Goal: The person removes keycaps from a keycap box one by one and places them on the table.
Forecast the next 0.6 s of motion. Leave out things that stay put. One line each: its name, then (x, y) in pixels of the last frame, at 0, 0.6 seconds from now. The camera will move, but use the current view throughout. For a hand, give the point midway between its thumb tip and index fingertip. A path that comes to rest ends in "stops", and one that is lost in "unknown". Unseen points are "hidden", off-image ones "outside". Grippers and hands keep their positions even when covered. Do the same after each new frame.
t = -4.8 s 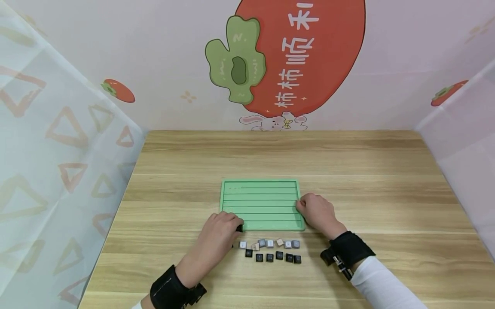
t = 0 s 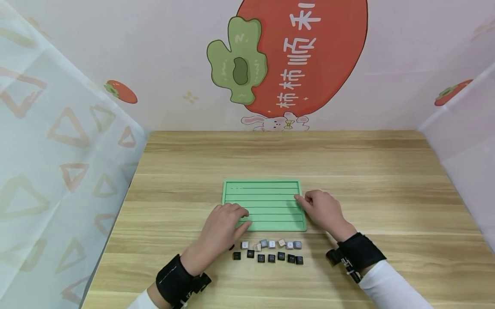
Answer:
left hand: (247, 221) (251, 210)

